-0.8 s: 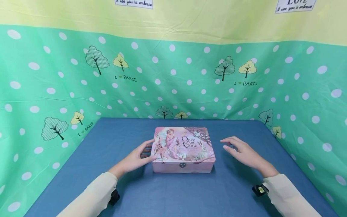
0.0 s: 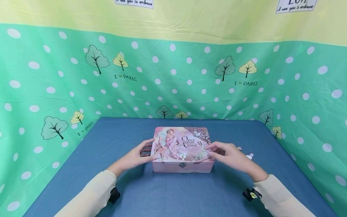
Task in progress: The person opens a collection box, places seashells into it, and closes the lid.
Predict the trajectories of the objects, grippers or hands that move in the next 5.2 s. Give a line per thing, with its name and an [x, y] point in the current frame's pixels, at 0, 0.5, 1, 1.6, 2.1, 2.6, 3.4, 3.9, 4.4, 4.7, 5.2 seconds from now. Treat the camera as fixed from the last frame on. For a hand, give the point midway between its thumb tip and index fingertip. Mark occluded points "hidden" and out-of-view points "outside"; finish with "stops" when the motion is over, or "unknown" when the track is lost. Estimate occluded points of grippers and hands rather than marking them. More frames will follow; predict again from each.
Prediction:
left hand: [151, 148] [151, 148] [151, 149] [151, 148] [151, 149] [151, 149] [152, 148] [151, 146] [148, 138] stops
right hand: [205, 154] [193, 168] [187, 178] [187, 177] [185, 177] [180, 174] [178, 175] [179, 171] [179, 163] [179, 161] [183, 160]

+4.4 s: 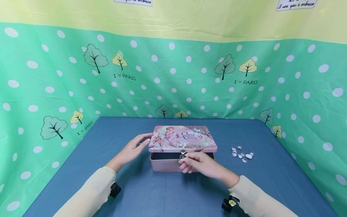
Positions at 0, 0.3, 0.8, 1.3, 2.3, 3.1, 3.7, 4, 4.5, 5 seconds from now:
pink hinged tin box: [183, 148] [183, 148] [183, 148] [183, 148] [183, 145] [183, 140] [182, 136] stops
left hand: [148, 137] [148, 138] [148, 137] [149, 134] [149, 124] [149, 117] [149, 112] [151, 112] stops
right hand: [178, 163] [179, 161] [182, 159] [194, 150] [211, 130] [208, 122] [206, 117] [204, 117] [202, 116] [201, 116]

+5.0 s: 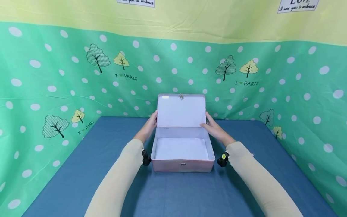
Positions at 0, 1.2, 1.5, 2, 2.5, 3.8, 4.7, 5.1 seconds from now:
left hand: [154, 110] [154, 114] [155, 115] [156, 116] [154, 120] [153, 145] unknown

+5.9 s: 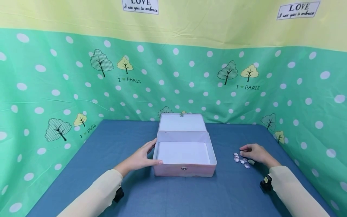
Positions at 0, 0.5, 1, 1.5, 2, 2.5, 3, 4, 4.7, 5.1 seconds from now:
small purple-white seashell: [242, 152] [241, 150] [233, 139] [218, 131] [203, 126] [187, 128] [178, 133] [167, 142] [162, 149] [162, 149]
right hand: [239, 154] [238, 151] [229, 140] [213, 131] [198, 127] [182, 129] [173, 134] [162, 143] [165, 139] [171, 137]

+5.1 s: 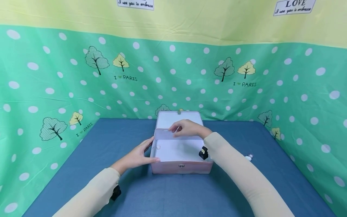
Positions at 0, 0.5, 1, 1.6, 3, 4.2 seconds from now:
small purple-white seashell: [234, 156] [234, 156] [234, 156] [234, 156] [234, 157] [231, 149]
right hand: [168, 135] [177, 136] [190, 139] [211, 142] [231, 158] [228, 150]

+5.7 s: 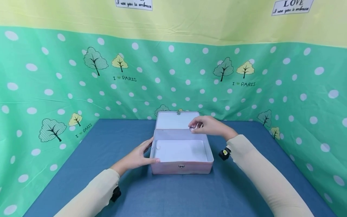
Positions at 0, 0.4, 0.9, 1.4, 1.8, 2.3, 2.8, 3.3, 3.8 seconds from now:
small purple-white seashell: [192, 129] [183, 129] [177, 133] [173, 136] [172, 138] [162, 152] stops
right hand: [187, 131] [178, 131] [172, 135] [169, 138] [167, 140] [169, 137] [177, 132] [192, 131] [208, 137]

